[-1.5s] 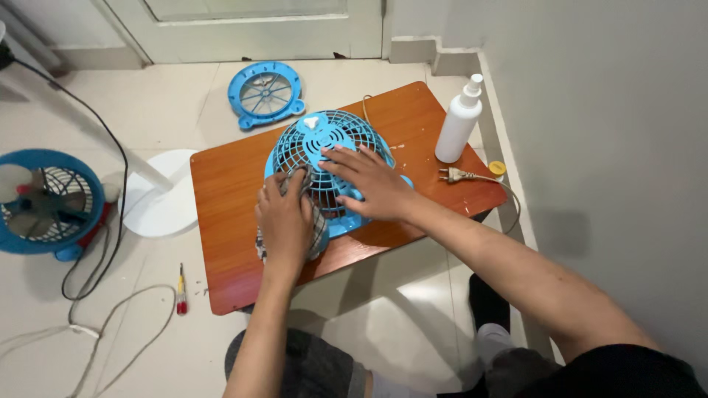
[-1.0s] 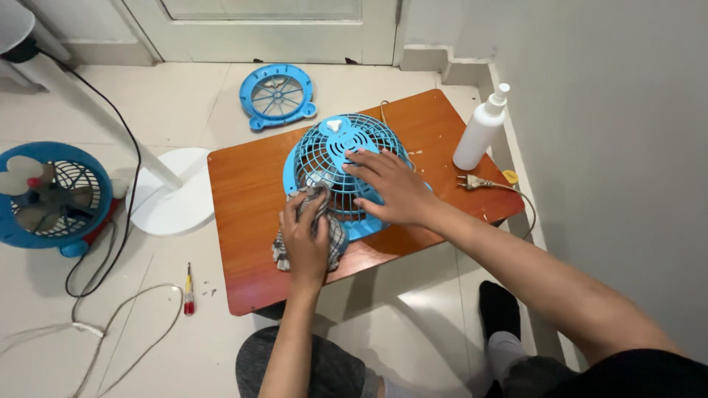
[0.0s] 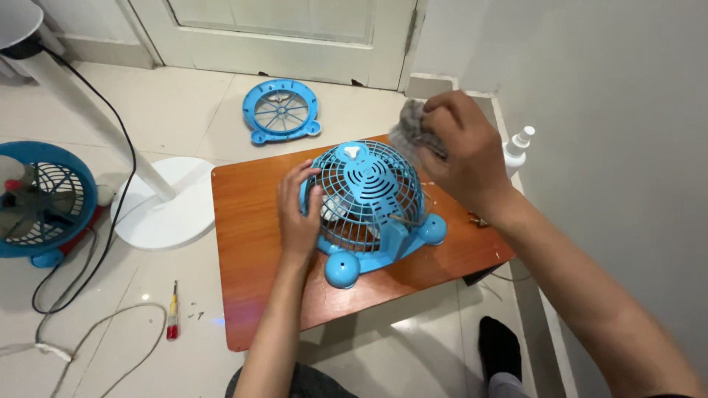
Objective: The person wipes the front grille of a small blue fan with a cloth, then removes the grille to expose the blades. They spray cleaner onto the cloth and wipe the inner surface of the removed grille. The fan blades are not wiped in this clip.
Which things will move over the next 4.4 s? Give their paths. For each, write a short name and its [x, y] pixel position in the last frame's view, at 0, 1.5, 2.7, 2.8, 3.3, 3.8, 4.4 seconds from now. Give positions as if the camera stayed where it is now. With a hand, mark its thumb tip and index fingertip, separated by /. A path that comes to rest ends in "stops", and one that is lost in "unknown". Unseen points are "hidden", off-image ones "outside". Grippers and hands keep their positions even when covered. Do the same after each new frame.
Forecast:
checkered gray cloth: [414, 130] [413, 181] [426, 180] [430, 180] [428, 182] stops
left hand: [319, 185]/[318, 168] [330, 195]/[326, 173] [328, 195]/[326, 171] [328, 194]/[326, 171] [339, 205]/[323, 170] [335, 201]/[321, 168] [329, 198]/[322, 168]
right hand: [422, 143]/[426, 127] [366, 219]/[353, 209] [371, 212]/[360, 202] [375, 213]/[361, 203] [377, 222]/[359, 207] [378, 222]/[358, 214] [374, 218]/[361, 212]

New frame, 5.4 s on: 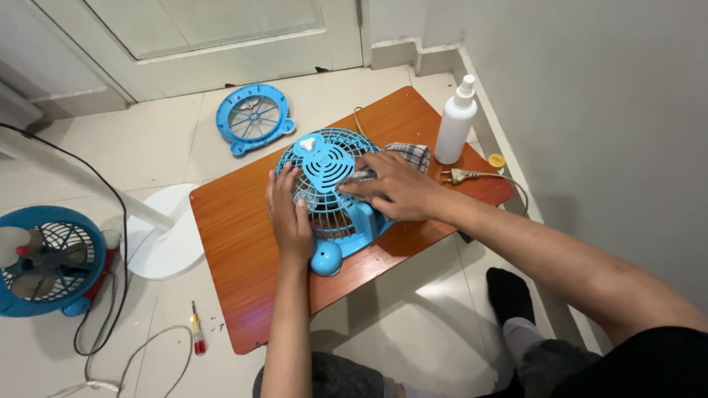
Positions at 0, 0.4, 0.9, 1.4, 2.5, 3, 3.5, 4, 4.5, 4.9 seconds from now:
checkered gray cloth: [405, 159] [404, 162] [393, 145] [406, 144] [376, 149] [402, 145] [403, 154] [405, 153] [363, 126] [371, 134]
left hand: [301, 200]/[297, 170] [304, 190]/[296, 164] [298, 165]/[292, 147] [296, 165]/[293, 147] [289, 165]/[293, 146] [288, 165]/[293, 145] [288, 165]/[292, 148] [300, 163]/[284, 155] [286, 167]/[283, 154] [286, 166]/[283, 153]
right hand: [371, 199]/[340, 192] [369, 199]/[340, 193] [345, 175]/[321, 171] [350, 157]/[337, 153] [337, 191]/[311, 189] [340, 162]/[327, 159] [370, 193]/[351, 198] [353, 179]/[338, 179] [308, 154]/[299, 153] [316, 160]/[304, 149]

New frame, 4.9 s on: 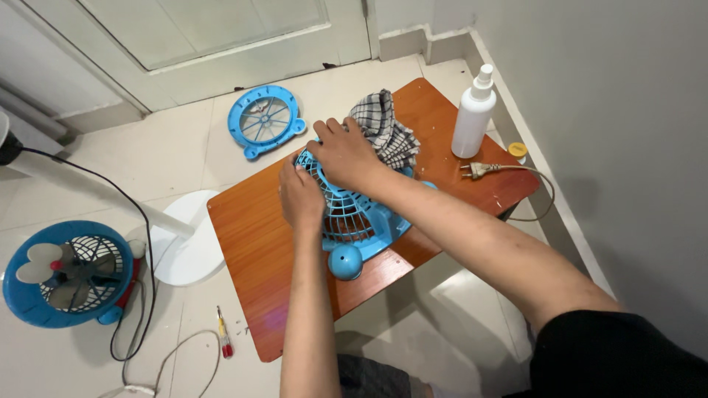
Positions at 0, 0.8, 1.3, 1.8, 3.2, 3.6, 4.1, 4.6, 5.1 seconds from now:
small blue fan with white blades: [348, 199] [348, 197] [344, 194] [345, 187] [348, 190] [348, 190] [308, 149] [350, 143] [375, 136]
checkered gray cloth: [385, 129] [394, 132] [399, 126] [421, 143] [405, 243] [409, 234] [400, 227] [459, 202] [465, 176]
left hand: [299, 167]/[295, 153] [297, 166]/[293, 154] [298, 165]/[293, 153] [283, 177]/[277, 175] [287, 192]/[273, 181] [280, 180]/[286, 186] [237, 144]/[226, 131] [308, 143]/[291, 122] [351, 139]/[320, 111]
right hand: [329, 159]/[316, 149] [334, 145]/[332, 136] [342, 159]/[331, 143] [365, 215]/[352, 156] [376, 202]/[392, 160] [393, 192]/[408, 157] [384, 187]/[395, 160] [430, 174]/[418, 142] [412, 175]/[410, 128]

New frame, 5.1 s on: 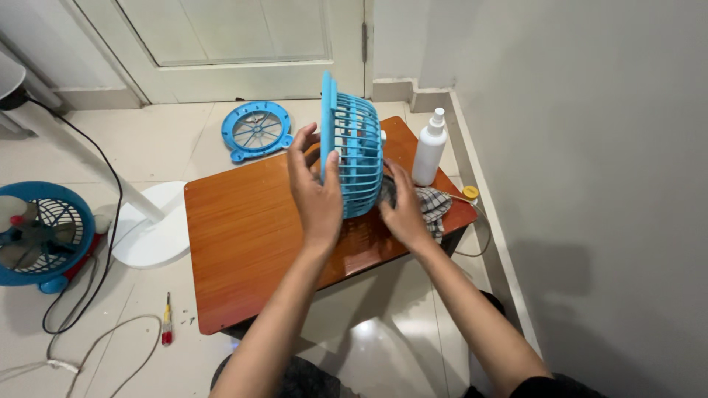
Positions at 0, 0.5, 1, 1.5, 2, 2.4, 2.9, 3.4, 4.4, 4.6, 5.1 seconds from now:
blue spoked front grille: [257, 130] [257, 130] [257, 130] [257, 130] [257, 130] [257, 130] [257, 130] [257, 130] [257, 130] [257, 130] [271, 149]
left hand: [333, 153]/[312, 126] [371, 154]/[346, 120] [339, 152]/[319, 129] [305, 183]/[295, 167] [297, 197]/[286, 175] [252, 200]/[243, 189] [243, 189]/[244, 193] [244, 190]/[249, 189] [264, 176]/[258, 172] [254, 183]/[242, 179] [254, 182]/[256, 183]
right hand: [383, 199]/[388, 158] [364, 220]/[406, 172] [380, 208]/[406, 166] [401, 184]/[407, 172] [371, 199]/[390, 167] [278, 220]/[264, 193] [278, 189]/[274, 171] [271, 171]/[269, 153] [265, 159]/[289, 143] [271, 160]/[296, 150] [265, 168]/[291, 158]

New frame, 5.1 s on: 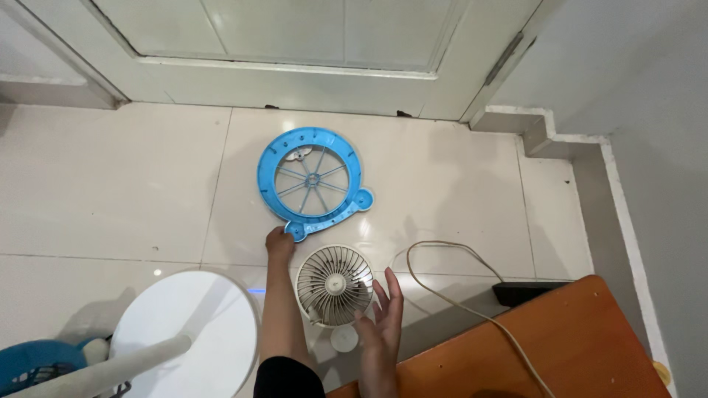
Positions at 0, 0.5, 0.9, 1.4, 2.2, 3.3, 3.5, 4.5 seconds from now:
blue spoked front grille: [312, 179] [304, 163] outside outside outside outside stops
left hand: [290, 227]/[290, 223] [283, 218]/[288, 208] [248, 382]/[253, 342] outside outside outside outside outside
right hand: [357, 313]/[388, 271] [372, 309]/[402, 269] [427, 289]/[427, 250] outside outside outside outside outside

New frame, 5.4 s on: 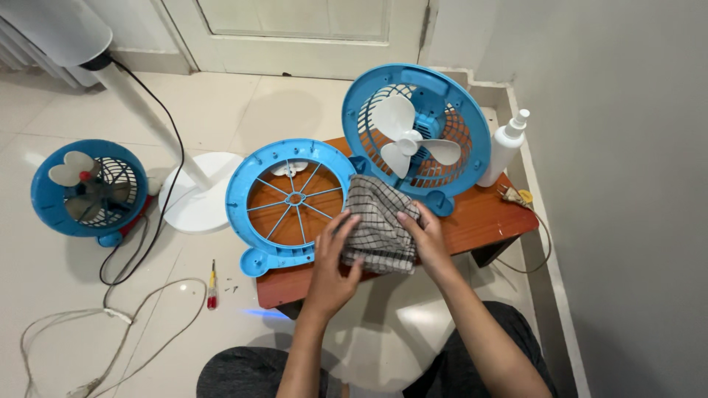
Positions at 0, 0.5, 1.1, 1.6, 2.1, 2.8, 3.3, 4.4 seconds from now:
checkered gray cloth: [379, 224] [377, 226] [387, 227] [393, 223] [405, 224] [373, 212] [365, 213] [383, 214]
white spray bottle: [502, 150] [502, 150] [502, 150] [502, 150] [525, 158] [449, 248] [413, 244] [463, 230]
left hand: [358, 261]/[354, 219] [349, 251]/[353, 237] [349, 256]/[363, 228] [360, 231]/[338, 204] [366, 227]/[350, 200] [347, 219]/[338, 203] [349, 222]/[341, 204] [346, 222]/[336, 207]
right hand: [401, 216]/[396, 207] [393, 227]/[400, 221] [409, 263]/[398, 255] [494, 148]/[547, 117] [506, 152]/[574, 121] [432, 240]/[444, 178] [383, 234]/[391, 191] [441, 218]/[476, 168]

